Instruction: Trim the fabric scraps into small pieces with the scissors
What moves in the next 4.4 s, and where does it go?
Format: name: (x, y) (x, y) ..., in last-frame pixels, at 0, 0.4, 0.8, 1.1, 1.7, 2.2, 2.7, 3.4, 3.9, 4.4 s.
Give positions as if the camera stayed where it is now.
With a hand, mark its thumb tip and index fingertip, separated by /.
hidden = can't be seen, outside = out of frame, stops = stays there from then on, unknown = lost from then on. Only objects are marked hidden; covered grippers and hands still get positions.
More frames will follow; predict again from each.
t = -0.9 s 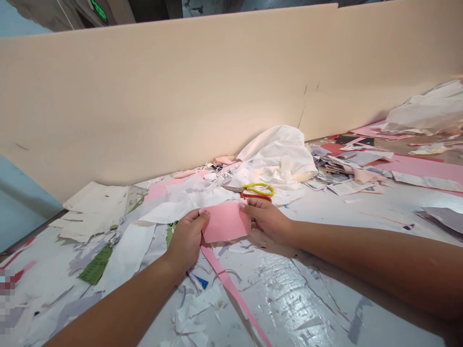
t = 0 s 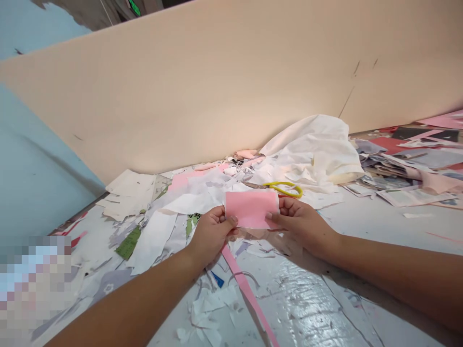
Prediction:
pink fabric rectangle with lilac backing: (252, 209) (249, 210) (252, 212) (251, 212) (253, 212) (252, 219) (253, 229) (249, 223) (261, 240) (257, 233)
left hand: (240, 217)/(237, 215) (244, 221)/(239, 220) (247, 223)/(241, 218) (249, 226)/(242, 217) (241, 219)/(239, 216) (235, 213)/(236, 214) (237, 216)/(238, 217) (234, 228)/(240, 224) (238, 246)/(249, 250) (238, 239)/(239, 231)
right hand: (265, 215)/(262, 209) (260, 223)/(257, 212) (259, 226)/(256, 214) (255, 230)/(253, 216) (259, 224)/(257, 215) (265, 210)/(264, 217) (263, 216)/(268, 222) (272, 202)/(265, 210) (265, 229)/(263, 203) unknown

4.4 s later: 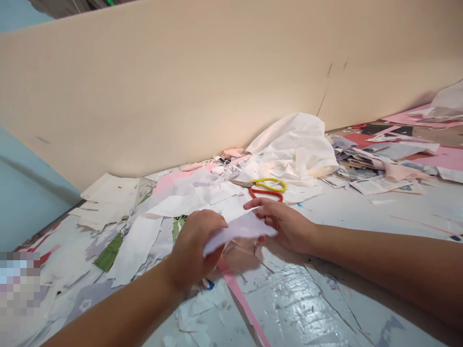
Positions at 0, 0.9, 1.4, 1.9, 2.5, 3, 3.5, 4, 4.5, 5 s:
pink fabric rectangle with lilac backing: (240, 230) (242, 211) (262, 230) stops
small glue bottle with yellow label: hidden hidden hidden (299, 133) (246, 193) (244, 203) (244, 203) (243, 204) (245, 203) (248, 209)
left hand: (224, 237)/(225, 230) (227, 218)/(214, 198) (242, 247)/(246, 232) (239, 246)/(241, 237) (236, 242)/(239, 246) (236, 243)/(241, 237) (237, 244)/(244, 230) stops

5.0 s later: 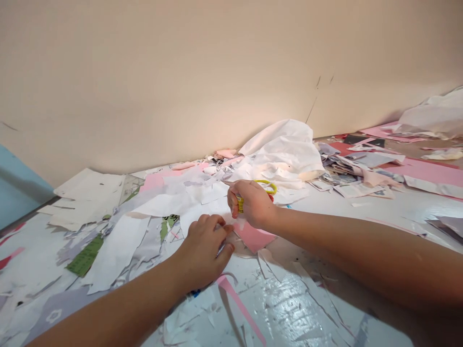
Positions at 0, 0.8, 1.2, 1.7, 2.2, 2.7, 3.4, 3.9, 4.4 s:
small glue bottle with yellow label: (241, 208) (252, 219) (266, 214) (286, 200) (272, 192) (255, 190) (234, 205) (236, 211) (243, 198)
left hand: (229, 243)/(235, 230) (229, 244)/(234, 236) (230, 243)/(234, 239) (230, 243)/(235, 238) (230, 243)/(235, 237) (229, 243)/(233, 240) (229, 244)/(235, 232) (229, 244)/(235, 232) (229, 243)/(234, 238)
right hand: (234, 190)/(240, 206) (243, 200)/(251, 222) (257, 193)/(265, 216) (278, 181)/(285, 196) (266, 176)/(271, 190) (249, 176)/(254, 188) (228, 189)/(235, 204) (229, 195)/(235, 211) (238, 182)/(242, 194)

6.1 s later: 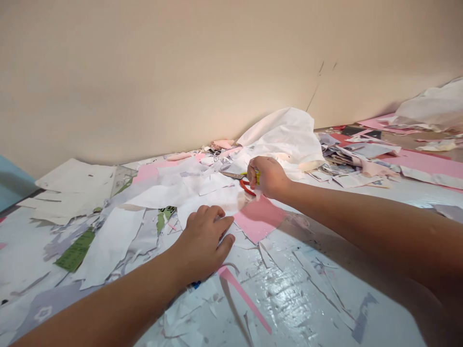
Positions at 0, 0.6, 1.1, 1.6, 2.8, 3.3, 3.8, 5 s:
small glue bottle with yellow label: (258, 180) (233, 197) (276, 117) (280, 148) hidden hidden hidden hidden
left hand: (230, 234)/(233, 230) (229, 235)/(235, 222) (230, 234)/(235, 228) (230, 233)/(235, 228) (131, 210)/(135, 212) (112, 216)/(116, 208) (120, 214)/(123, 207) (204, 189)/(201, 192)
right hand: (252, 167)/(258, 178) (227, 181)/(234, 196) (283, 103)/(277, 113) (273, 154)/(283, 141) (204, 315)/(204, 285) (205, 315)/(206, 289) (220, 201)/(220, 196) (224, 171)/(234, 177)

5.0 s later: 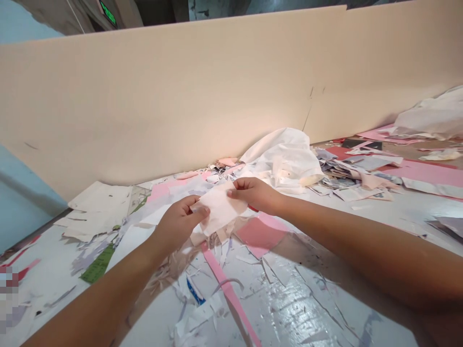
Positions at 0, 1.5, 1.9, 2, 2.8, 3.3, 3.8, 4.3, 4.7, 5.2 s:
thin white fabric rectangle: (219, 207) (260, 220) (261, 219) (261, 219) (252, 212) (252, 212) (259, 223) (260, 231) stops
left hand: (210, 207)/(207, 209) (247, 228)/(236, 218) (246, 229)/(232, 220) (246, 231)/(235, 222) (237, 220)/(236, 222) (235, 217)/(233, 226) (242, 226)/(235, 245) (246, 236)/(235, 252) (247, 236)/(238, 252) (246, 238)/(239, 251)
right hand: (227, 191)/(236, 195) (266, 203)/(278, 204) (266, 201)/(278, 199) (267, 201)/(281, 197) (270, 204)/(268, 204) (266, 199)/(276, 203) (268, 209)/(279, 208) (272, 223)/(280, 220) stops

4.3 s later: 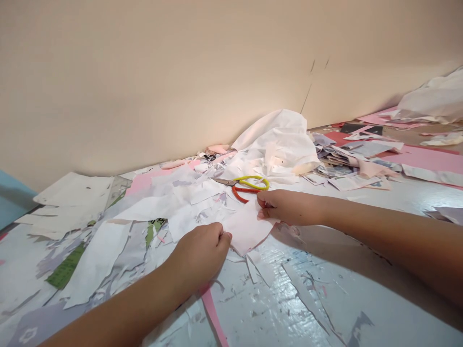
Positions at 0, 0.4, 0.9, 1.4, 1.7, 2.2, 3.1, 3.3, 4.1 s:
pink fabric rectangle with lilac backing: hidden hidden hidden hidden hidden (251, 227) (232, 213) stops
thin white fabric rectangle: (246, 227) (247, 228) (248, 228) (248, 229) (248, 229) (250, 224) (231, 211) stops
left hand: (230, 233)/(216, 250) (230, 233)/(220, 251) (230, 234)/(221, 248) (229, 236)/(224, 249) (229, 237)/(224, 249) (226, 228)/(227, 229) (222, 213)/(208, 199) stops
right hand: (260, 217)/(268, 214) (263, 216)/(266, 216) (262, 215)/(268, 214) (260, 212)/(262, 210) (256, 212)/(267, 211) (252, 204)/(262, 202) (249, 199)/(261, 196) (250, 198)/(260, 195) (249, 202)/(252, 199)

